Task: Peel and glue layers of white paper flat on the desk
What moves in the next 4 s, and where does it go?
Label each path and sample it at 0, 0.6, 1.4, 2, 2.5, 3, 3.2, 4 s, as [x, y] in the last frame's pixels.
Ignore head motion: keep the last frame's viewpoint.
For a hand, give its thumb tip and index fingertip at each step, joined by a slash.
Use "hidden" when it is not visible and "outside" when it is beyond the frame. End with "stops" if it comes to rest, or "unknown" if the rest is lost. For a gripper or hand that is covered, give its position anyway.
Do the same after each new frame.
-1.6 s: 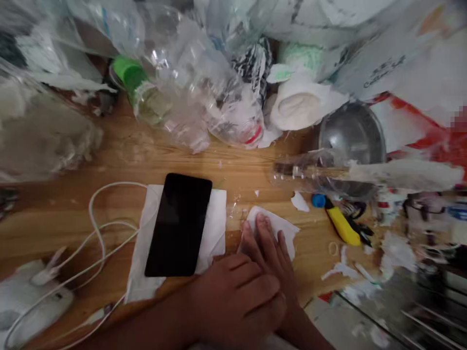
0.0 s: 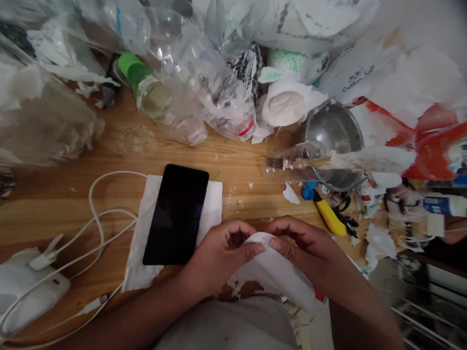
torn white paper sheet: [273, 269] [262, 266] [262, 265] [259, 262] [258, 261] [255, 258] [252, 258] [257, 254]
left hand: [267, 248]/[258, 243] [261, 249]/[260, 254] [264, 249]/[263, 252] [264, 242]/[261, 237] [265, 242]/[256, 235] [263, 236]/[255, 235] [265, 241]/[255, 234] [264, 237]/[249, 233]
right hand: [268, 237]/[264, 238] [263, 242]/[260, 246] [263, 238]/[262, 248] [269, 235]/[264, 237] [264, 232]/[261, 245] [268, 238]/[265, 235] [266, 235]/[265, 240] [266, 238]/[264, 234]

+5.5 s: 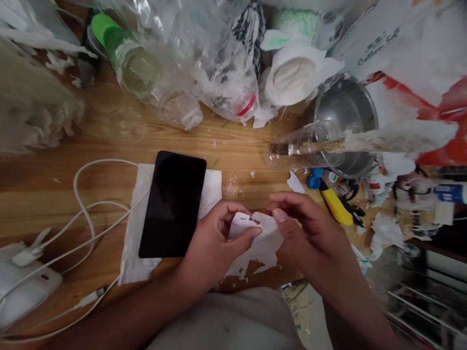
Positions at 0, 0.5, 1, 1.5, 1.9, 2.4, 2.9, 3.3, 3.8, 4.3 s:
torn white paper sheet: [258, 243] [256, 241] [261, 238] [264, 218] [273, 211] [258, 203] [257, 204] [256, 204] [255, 204] [257, 210]
left hand: [262, 229]/[249, 217] [261, 225]/[247, 222] [262, 222]/[250, 220] [261, 226]/[252, 221] [265, 235]/[263, 222] [271, 237]/[264, 219] [269, 233]/[262, 224] [266, 231]/[257, 223] [269, 236]/[259, 220] [271, 237]/[264, 227]
right hand: [274, 212]/[270, 199] [257, 224]/[258, 221] [282, 211]/[281, 201] [261, 231]/[269, 218] [275, 228]/[264, 224] [266, 229]/[260, 225] [266, 226]/[261, 232] [266, 224]/[264, 213] [265, 224]/[260, 226] [268, 222]/[261, 232]

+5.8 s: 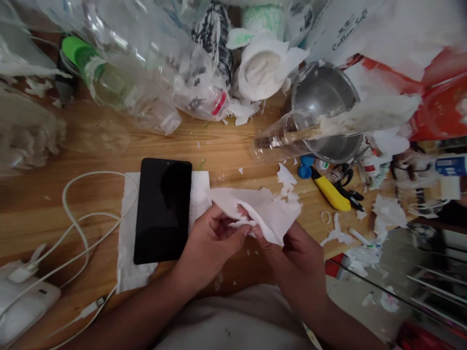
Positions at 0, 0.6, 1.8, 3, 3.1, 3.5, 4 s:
torn white paper sheet: [263, 210] [263, 205] [266, 190] [281, 216] stops
small white paper scrap: hidden hidden [246, 221] [249, 214] [249, 215] [239, 218] [233, 217]
left hand: [258, 233]/[246, 219] [259, 236]/[251, 227] [252, 220]/[244, 217] [248, 218]/[256, 204] [246, 217]/[254, 206] [237, 209]/[241, 213] [248, 218]/[237, 217]
right hand: [256, 229]/[255, 222] [256, 222]/[251, 210] [260, 215]/[251, 207] [324, 236]/[316, 216] [262, 233]/[262, 210] [251, 212]/[247, 213] [243, 215]/[238, 211]

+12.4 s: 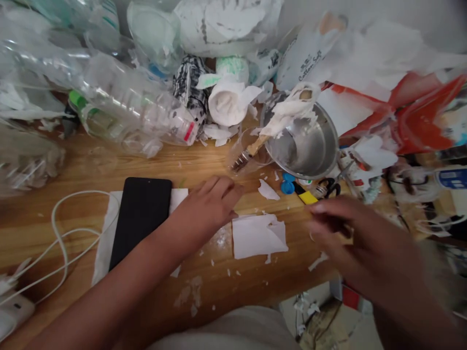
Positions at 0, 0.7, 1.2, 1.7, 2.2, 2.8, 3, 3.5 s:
torn white paper sheet: [258, 236] [268, 290] [240, 242] [262, 258] [236, 257] [229, 228] [226, 225] [231, 226]
left hand: [233, 211]/[242, 191] [253, 307]/[254, 257] [215, 258]/[217, 254] [227, 260]/[224, 239] [224, 243]/[225, 244] [209, 223]/[208, 222] [205, 232]/[209, 210] [206, 237]/[218, 213]

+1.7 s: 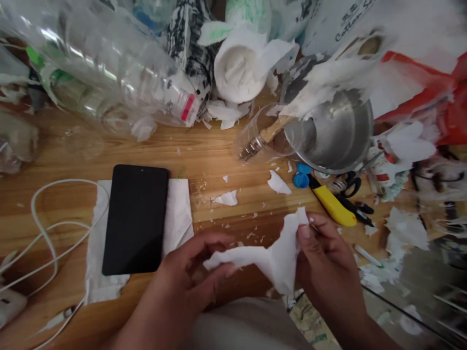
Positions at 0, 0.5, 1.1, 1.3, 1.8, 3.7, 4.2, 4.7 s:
torn white paper sheet: [269, 258] [240, 256] [233, 225] [231, 222] [235, 222] [249, 272] stops
left hand: [230, 261]/[228, 238] [227, 242]/[229, 242] [211, 220]/[209, 218] [206, 230]/[211, 206] [207, 235]/[221, 208] unknown
right hand: [299, 226]/[297, 223] [247, 242]/[247, 232] [235, 203]/[234, 196] [235, 203]/[232, 197] [240, 193]/[233, 182] [236, 263]/[221, 242] [224, 265]/[221, 240] [225, 268]/[220, 243]

